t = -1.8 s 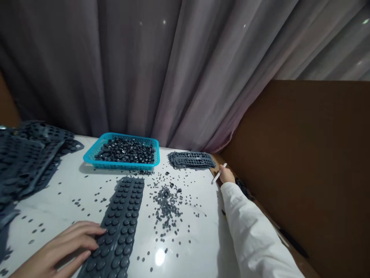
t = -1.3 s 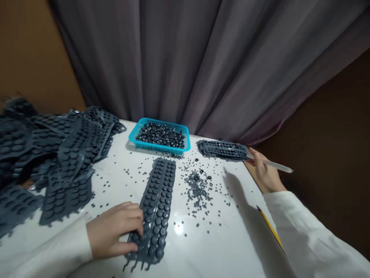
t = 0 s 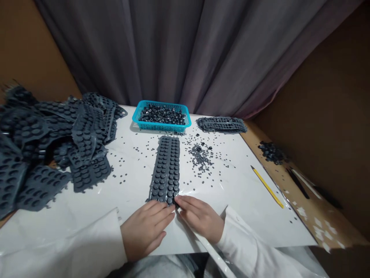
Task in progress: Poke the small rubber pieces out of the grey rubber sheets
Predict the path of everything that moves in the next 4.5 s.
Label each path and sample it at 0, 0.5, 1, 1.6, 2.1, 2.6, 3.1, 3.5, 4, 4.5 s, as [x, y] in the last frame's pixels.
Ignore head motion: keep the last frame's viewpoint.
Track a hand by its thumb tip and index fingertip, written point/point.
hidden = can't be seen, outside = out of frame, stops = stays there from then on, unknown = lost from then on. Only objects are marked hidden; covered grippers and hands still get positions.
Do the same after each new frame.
thin white stick: [209, 249] [205, 246] [209, 234] [210, 247] [210, 233] [210, 235] [211, 243] [210, 243] [205, 250] [212, 235]

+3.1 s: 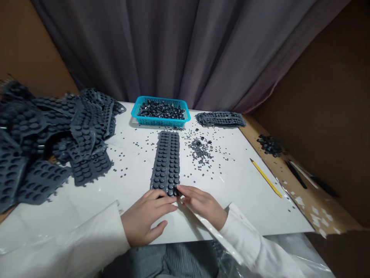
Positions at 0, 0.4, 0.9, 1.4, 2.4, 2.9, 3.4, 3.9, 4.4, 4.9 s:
thin white stick: [211, 230] [210, 231] [206, 238] [213, 222] [210, 216] [202, 226] [209, 213] [203, 215] [207, 205] [205, 189]
right hand: [184, 205]/[183, 205] [183, 206]/[181, 207] [183, 202]/[183, 203] [185, 206]/[183, 207] [184, 200]/[181, 200] [185, 192]/[181, 191] [183, 199]/[181, 198] [187, 187]/[183, 186] [183, 192]/[181, 192] [188, 177]/[185, 178]

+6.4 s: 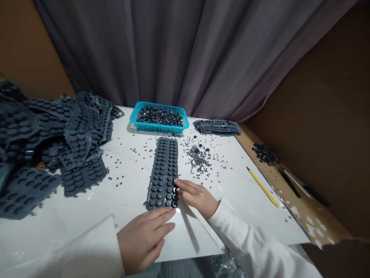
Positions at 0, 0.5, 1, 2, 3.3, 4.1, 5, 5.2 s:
thin white stick: [202, 220] [203, 202] [201, 194] [199, 191] [200, 178] [198, 178] [197, 169] [196, 169]
right hand: [181, 195]/[177, 195] [181, 188]/[178, 189] [185, 173]/[179, 170] [179, 176]/[176, 177] [184, 167]/[181, 168] [180, 167]/[177, 168] [180, 162]/[178, 164] [180, 162]/[178, 163]

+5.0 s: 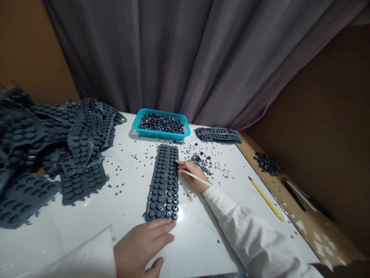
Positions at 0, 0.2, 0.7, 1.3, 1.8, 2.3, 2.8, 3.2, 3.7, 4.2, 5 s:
thin white stick: [198, 178] [197, 178] [198, 173] [207, 167] [206, 170] [205, 170] [204, 175] [205, 178] [206, 170] [204, 170] [205, 176]
left hand: [153, 258]/[176, 241] [153, 258]/[175, 242] [151, 261]/[175, 243] [175, 168]/[175, 166] [175, 168]/[176, 167] stops
right hand: [181, 171]/[179, 172] [181, 170]/[179, 172] [186, 160]/[182, 160] [187, 163]/[188, 164] [184, 169]/[184, 169] stops

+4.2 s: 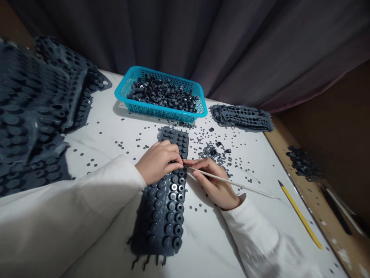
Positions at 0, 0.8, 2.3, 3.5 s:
thin white stick: [231, 182] [232, 193] [236, 184] [218, 186]
left hand: [183, 166]/[180, 166] [183, 166]/[179, 166] [183, 167]/[182, 164] outside
right hand: [195, 172]/[194, 171] [195, 172]/[193, 174] [201, 166]/[199, 165] [193, 169]/[190, 168]

